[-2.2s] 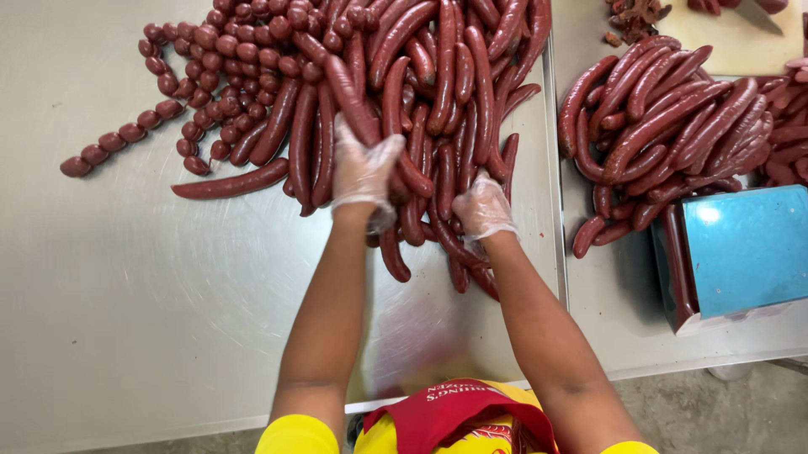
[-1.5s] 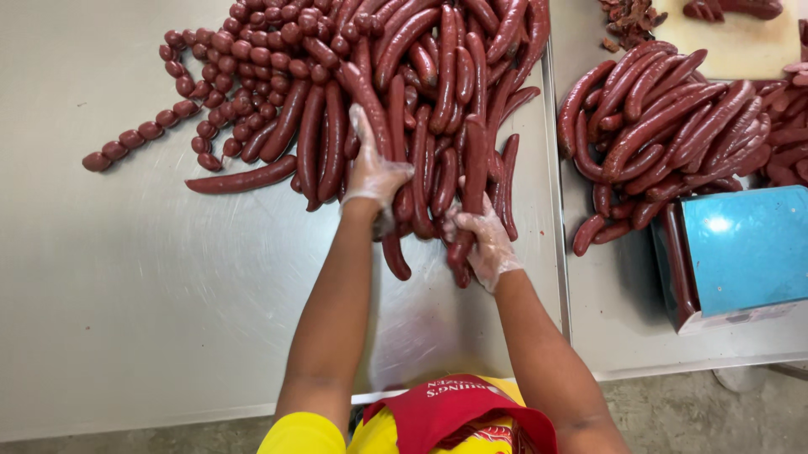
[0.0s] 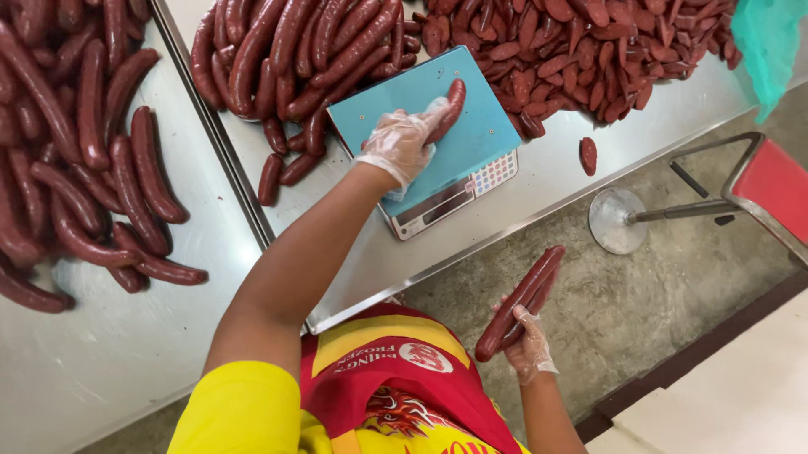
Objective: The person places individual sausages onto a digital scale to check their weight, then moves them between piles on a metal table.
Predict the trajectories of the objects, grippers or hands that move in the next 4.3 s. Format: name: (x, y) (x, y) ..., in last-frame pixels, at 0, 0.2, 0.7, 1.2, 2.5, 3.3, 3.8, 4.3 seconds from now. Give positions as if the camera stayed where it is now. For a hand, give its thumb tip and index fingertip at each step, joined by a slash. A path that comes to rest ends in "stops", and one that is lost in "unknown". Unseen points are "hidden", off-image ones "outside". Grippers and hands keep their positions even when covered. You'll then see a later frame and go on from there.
long curved red sausage: (438, 122) (435, 144) (407, 155) (415, 162) (295, 67) stops
long red sausage: (518, 300) (519, 291) (503, 269) (491, 266) (422, 153) (409, 152) (415, 148) (396, 135)
curved red sausage: (533, 303) (537, 293) (518, 269) (506, 264) (492, 249) (506, 247) (503, 246) (495, 245)
left hand: (428, 150)/(438, 100) (419, 156)/(439, 115) (272, 125)/(246, 97) (413, 178)/(404, 151) (408, 158)/(427, 123) (370, 133)/(363, 110) (394, 145)/(387, 116) (402, 149)/(400, 129)
right hand: (516, 309)/(517, 291) (520, 299)/(521, 282) (502, 281)/(501, 256) (489, 277)/(487, 252) (477, 251)/(480, 227) (491, 249)/(497, 225) (488, 248)/(494, 225) (500, 248)/(498, 223)

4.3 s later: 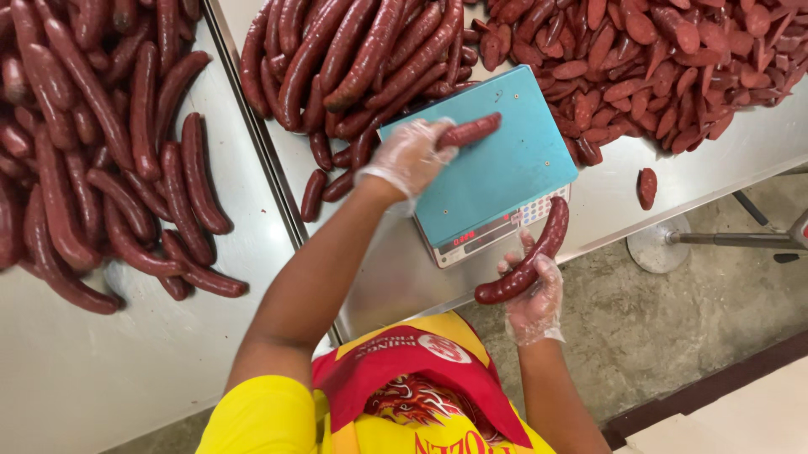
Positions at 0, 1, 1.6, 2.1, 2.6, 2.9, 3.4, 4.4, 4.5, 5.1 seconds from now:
curved red sausage: (537, 259) (476, 150) (459, 149) (467, 149) (479, 153) (479, 153) (479, 153) (523, 116) (545, 80) hidden
left hand: (449, 150)/(449, 129) (271, 186)/(272, 176) (280, 379)/(281, 375) (306, 422)/(305, 413) (295, 419)/(291, 413) (282, 396)/(275, 383) (343, 283)/(353, 273) (550, 123)/(542, 112) (574, 83)/(568, 76) outside
right hand: (541, 262)/(540, 235) (467, 164)/(505, 132) (501, 147)/(540, 102) (450, 166)/(498, 115) (518, 155)/(577, 110) (582, 179)/(652, 150) (593, 312)/(622, 312) (660, 240)/(669, 245) (674, 227)/(683, 232) (660, 218)/(681, 229)

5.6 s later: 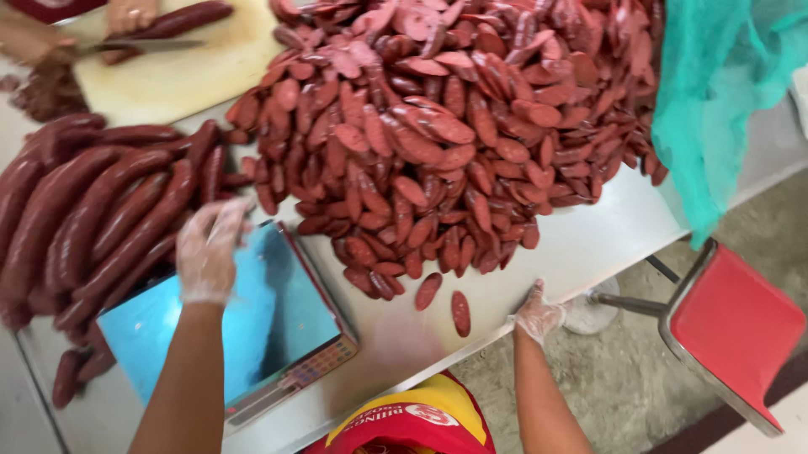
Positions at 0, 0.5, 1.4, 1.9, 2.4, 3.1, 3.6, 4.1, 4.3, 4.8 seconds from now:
left hand: (238, 208)/(246, 206) (53, 437)/(70, 429) outside outside outside outside outside outside outside outside
right hand: (538, 282)/(569, 292) (547, 278)/(577, 294) (107, 343)/(116, 318) outside/(11, 404) outside outside outside outside outside outside

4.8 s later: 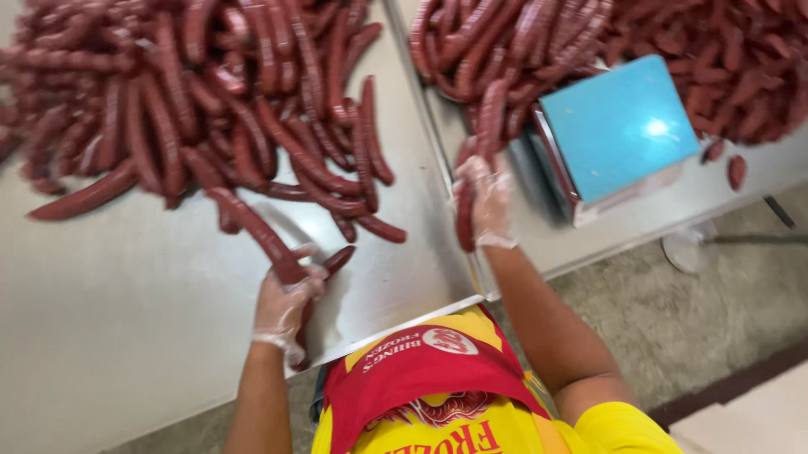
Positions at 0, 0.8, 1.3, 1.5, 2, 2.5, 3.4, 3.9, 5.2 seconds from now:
digital scale with blue top: (616, 136) (616, 136) (616, 136) (616, 136) (616, 136) (616, 136) (616, 136) (616, 136) (595, 129)
thick curved red sausage: (481, 161) (605, 124) (605, 124) (605, 124) (599, 84) (499, 56) hidden hidden hidden
long straighter red sausage: (261, 237) (373, 261) (384, 250) (382, 250) (373, 261) (378, 254) (597, 119) (604, 111) (703, 149)
left hand: (318, 281)/(311, 252) (402, 275)/(380, 262) (415, 272)/(391, 261) (413, 272)/(391, 262) (398, 276)/(379, 268) (403, 269)/(385, 262) (520, 260)/(505, 222) (413, 268)/(398, 249) (541, 185)/(528, 175)
right hand: (471, 162)/(473, 150) (766, 59)/(793, 46) (773, 66)/outside (720, 76)/(758, 42) (576, 103)/(600, 61) (484, 25)/(484, 24) (589, 107)/(588, 100) (691, 63)/(708, 43) (680, 154)/(676, 155)

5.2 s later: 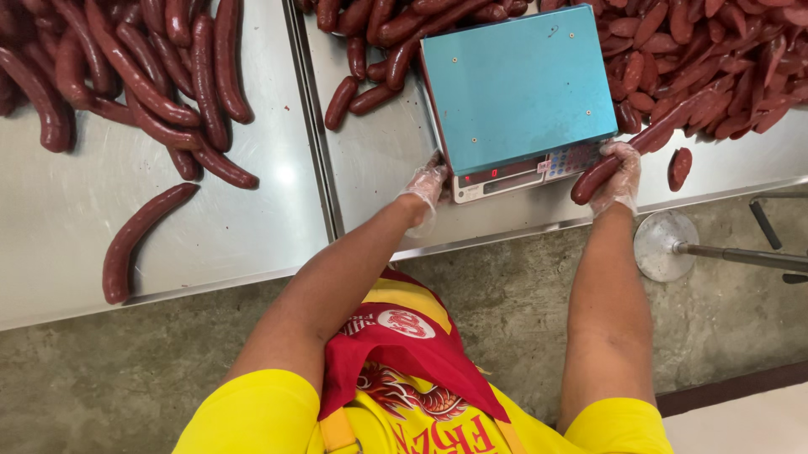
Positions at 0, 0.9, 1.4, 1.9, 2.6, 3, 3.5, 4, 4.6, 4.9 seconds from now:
digital scale with blue top: (518, 101) (454, 156) (435, 179) stops
long straighter red sausage: (638, 145) (582, 211) (428, 167) (352, 159) (352, 159) (352, 159) (386, 175) (535, 115) hidden hidden
left hand: (446, 167)/(442, 151) (383, 232)/(396, 232) (314, 222)/(321, 209) (152, 260)/(158, 248) (25, 283)/(25, 267) (52, 267)/(48, 256) (189, 220)/(199, 211) (239, 212)/(245, 205) (280, 294)/(274, 294) (298, 321)/(292, 322)
right hand: (621, 146)/(617, 146) (554, 216)/(558, 212) (465, 177)/(454, 157) (463, 80)/(472, 53) (437, 93)/(438, 77) (444, 144)/(448, 117) (442, 196)/(449, 166) (574, 161)/(571, 145) outside outside

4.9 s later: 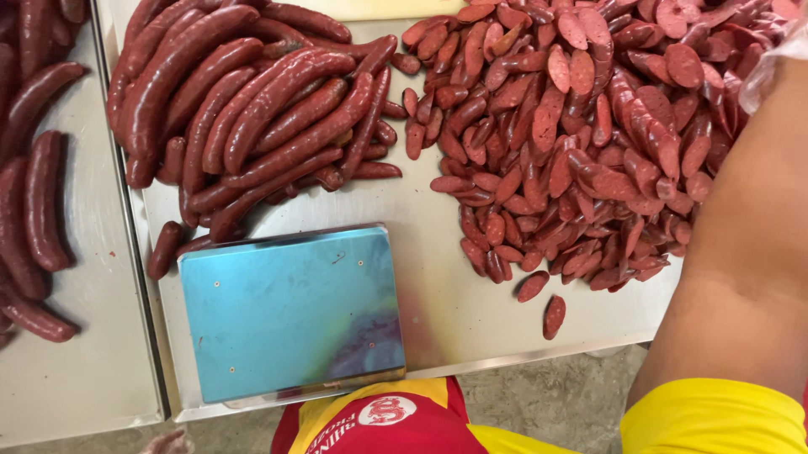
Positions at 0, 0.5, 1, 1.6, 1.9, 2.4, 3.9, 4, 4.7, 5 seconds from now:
curved red sausage with tapered tip: outside outside outside outside outside (262, 291) hidden hidden hidden hidden
shorter red sausage: (44, 202) (44, 202) (44, 202) (46, 129) (131, 218) (462, 356) (236, 293) (223, 300) (230, 310) (230, 310)
left hand: (183, 397)/(181, 395) (97, 382)/(68, 367) outside outside (42, 328)/(49, 282) (270, 286)/(285, 246) unknown
right hand: (652, 59)/(659, 40) (585, 81)/(595, 57) (54, 192)/(76, 123) (54, 146)/(90, 147) (163, 247)/(183, 225) (459, 348)/(465, 335) (281, 317)/(278, 282) (271, 319)/(269, 282) (322, 284)/(329, 259) (306, 288)/(309, 265)

